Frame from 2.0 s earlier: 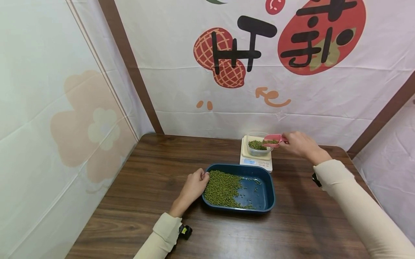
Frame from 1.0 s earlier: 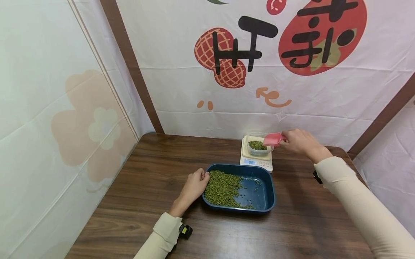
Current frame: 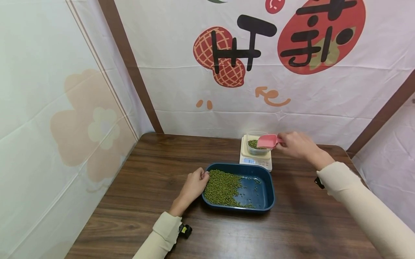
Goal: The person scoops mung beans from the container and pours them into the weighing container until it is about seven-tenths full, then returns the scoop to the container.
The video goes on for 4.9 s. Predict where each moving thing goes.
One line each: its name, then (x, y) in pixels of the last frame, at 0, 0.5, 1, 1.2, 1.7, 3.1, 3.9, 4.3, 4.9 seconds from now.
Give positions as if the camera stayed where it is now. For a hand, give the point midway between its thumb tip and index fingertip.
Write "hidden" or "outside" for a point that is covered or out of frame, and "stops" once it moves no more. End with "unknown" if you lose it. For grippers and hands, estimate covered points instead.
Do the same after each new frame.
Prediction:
pink plastic scoop: (268, 142) (263, 148) (260, 159) (259, 165) (257, 173) (246, 176) (234, 177) (232, 177) (228, 177)
right hand: (270, 145) (266, 151) (263, 161) (261, 165) (258, 172) (247, 176) (235, 177) (232, 176) (227, 177)

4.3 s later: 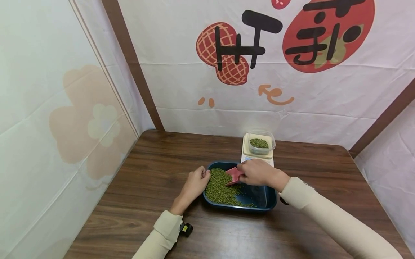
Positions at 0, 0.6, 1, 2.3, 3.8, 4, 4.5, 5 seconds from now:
pink plastic scoop: (234, 176) (230, 177) (227, 177) (223, 178) (227, 172) (227, 171) (230, 169) (233, 168)
right hand: (234, 176) (229, 176) (225, 177) (221, 179) (231, 173) (232, 172) (234, 171) (237, 170)

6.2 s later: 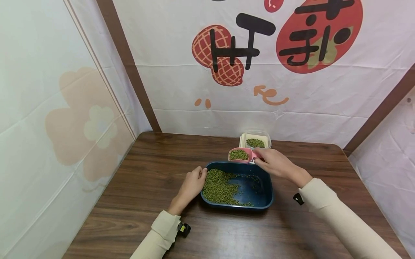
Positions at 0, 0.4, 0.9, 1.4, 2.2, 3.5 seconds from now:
pink plastic scoop: (241, 155) (245, 150) (251, 147) (256, 143) (262, 141) (267, 141)
right hand: (245, 159) (250, 155) (255, 151) (258, 147) (264, 145) (268, 145)

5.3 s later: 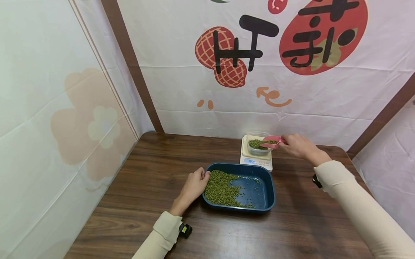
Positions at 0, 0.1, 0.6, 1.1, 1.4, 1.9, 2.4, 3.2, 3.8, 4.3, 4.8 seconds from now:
pink plastic scoop: (272, 142) (272, 142) (273, 141) (274, 141) (274, 141) (275, 141) (272, 145) (263, 160) (257, 176) (256, 182) (253, 185)
right hand: (272, 145) (273, 145) (273, 145) (274, 144) (274, 144) (277, 145) (273, 149) (268, 163) (261, 177) (259, 182) (257, 185)

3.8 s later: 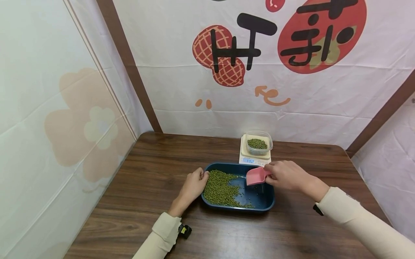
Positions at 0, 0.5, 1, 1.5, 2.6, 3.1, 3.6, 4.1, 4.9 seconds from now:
pink plastic scoop: (256, 176) (255, 182) (252, 185) (248, 184) (242, 183) (239, 184) (236, 184) (233, 186) (229, 187)
right hand: (260, 177) (258, 182) (256, 185) (252, 183) (245, 182) (241, 182) (236, 182) (234, 184) (229, 188)

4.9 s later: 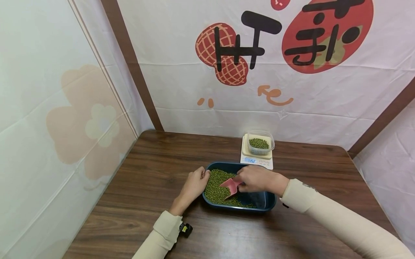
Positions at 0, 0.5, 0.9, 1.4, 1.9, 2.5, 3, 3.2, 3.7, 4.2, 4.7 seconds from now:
pink plastic scoop: (230, 187) (228, 189) (225, 190) (223, 191) (222, 192) (221, 192) (221, 188) (221, 188) (223, 189) (225, 185) (229, 182)
right hand: (231, 187) (230, 188) (227, 190) (225, 191) (222, 191) (222, 192) (223, 187) (224, 187) (226, 188) (230, 184) (235, 181)

